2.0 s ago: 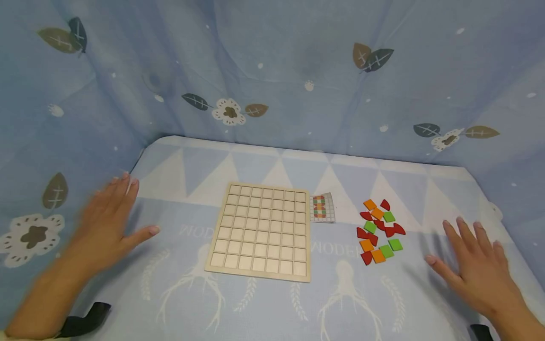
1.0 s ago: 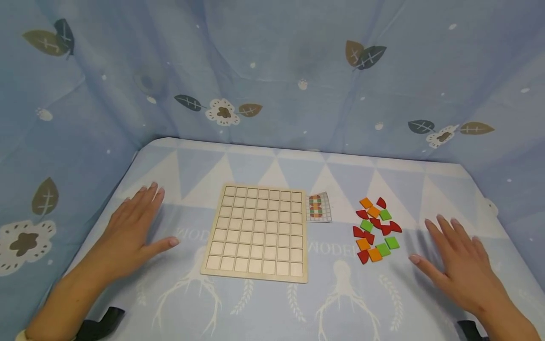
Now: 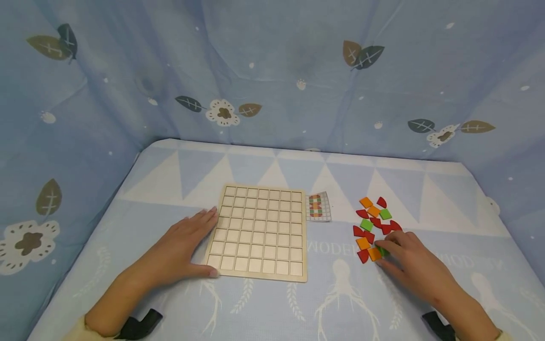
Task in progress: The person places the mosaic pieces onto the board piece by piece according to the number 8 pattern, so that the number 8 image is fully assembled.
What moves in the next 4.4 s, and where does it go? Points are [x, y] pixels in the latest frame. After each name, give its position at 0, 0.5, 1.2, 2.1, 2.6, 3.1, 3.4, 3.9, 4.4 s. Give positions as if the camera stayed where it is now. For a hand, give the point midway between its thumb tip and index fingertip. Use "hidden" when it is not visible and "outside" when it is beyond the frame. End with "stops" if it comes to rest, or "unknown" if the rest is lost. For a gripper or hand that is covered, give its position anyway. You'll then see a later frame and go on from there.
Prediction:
orange square tile: [374, 254] [373, 253] [368, 244] [297, 202] [265, 190] stops
right hand: [375, 258] [371, 259] [368, 249] [299, 203] [268, 189] [264, 189] [264, 190] [266, 192] [325, 213]

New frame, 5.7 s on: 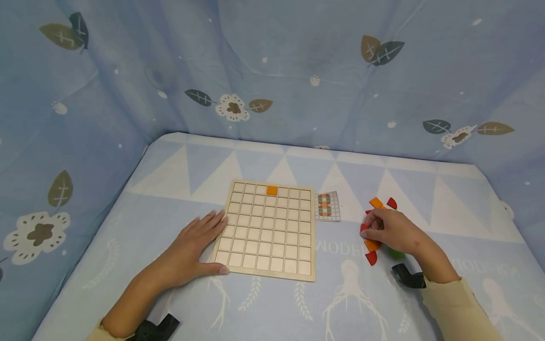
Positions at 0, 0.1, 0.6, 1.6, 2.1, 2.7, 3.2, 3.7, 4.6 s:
red quarter-circle tile: [364, 228] [364, 228] [364, 229] [296, 195] [282, 191] stops
right hand: [361, 234] [361, 233] [363, 232] [296, 194] [281, 188] [282, 190] [285, 191] [346, 209] [375, 240]

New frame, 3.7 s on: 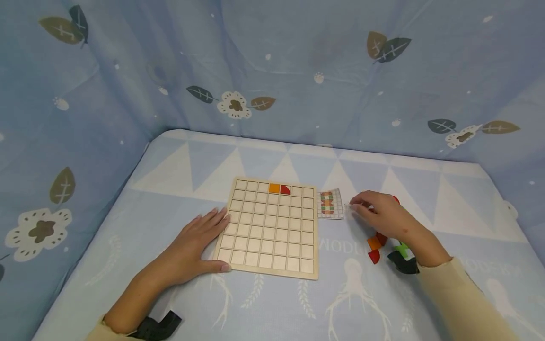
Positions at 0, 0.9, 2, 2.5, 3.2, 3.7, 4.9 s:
green square tile: [377, 223] [377, 223] [372, 221] [371, 220] [298, 197] [283, 198] [284, 200]
right hand: [349, 208] [378, 239] [372, 226] [374, 221] [300, 197] [283, 196] [284, 202]

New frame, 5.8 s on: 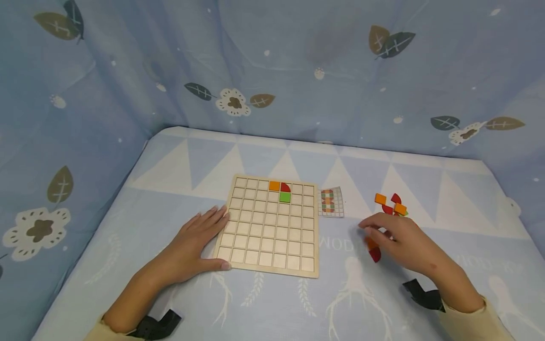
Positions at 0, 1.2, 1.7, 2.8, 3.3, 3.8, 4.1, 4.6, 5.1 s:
red quarter-circle tile: hidden [378, 233] [376, 231] [344, 220] [296, 206] [283, 208] stops
right hand: [360, 232] [376, 236] [376, 236] [347, 218] [298, 204] [283, 204] [284, 207] [284, 207] [290, 212]

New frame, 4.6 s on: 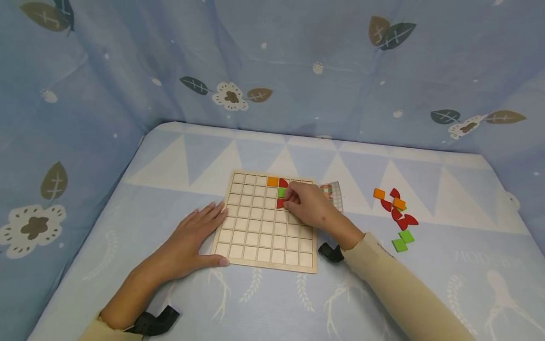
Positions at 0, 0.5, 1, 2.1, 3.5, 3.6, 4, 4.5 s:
orange square tile: [368, 240] [368, 240] [368, 240] [368, 240] [366, 239] [363, 237] [338, 226] [307, 212]
green square tile: [399, 245] [399, 245] hidden [399, 242] [377, 236] [373, 233] hidden hidden
right hand: [282, 203] [288, 208] [355, 223] [394, 246] [363, 241] [359, 241] [350, 239] [309, 211]

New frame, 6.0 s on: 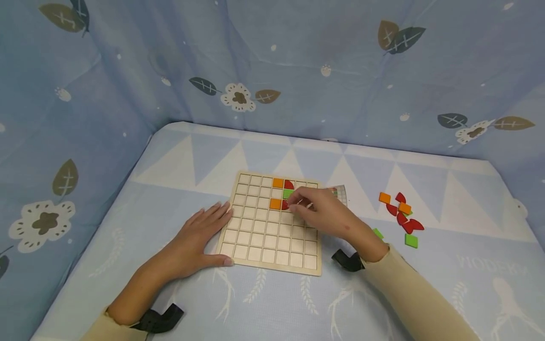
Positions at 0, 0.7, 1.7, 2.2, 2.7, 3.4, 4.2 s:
red quarter-circle tile: hidden hidden [391, 249] [390, 249] [383, 246] [329, 223] [263, 200]
right hand: [288, 208] [346, 252] [388, 251] [389, 251] [381, 252] [325, 232] [262, 206]

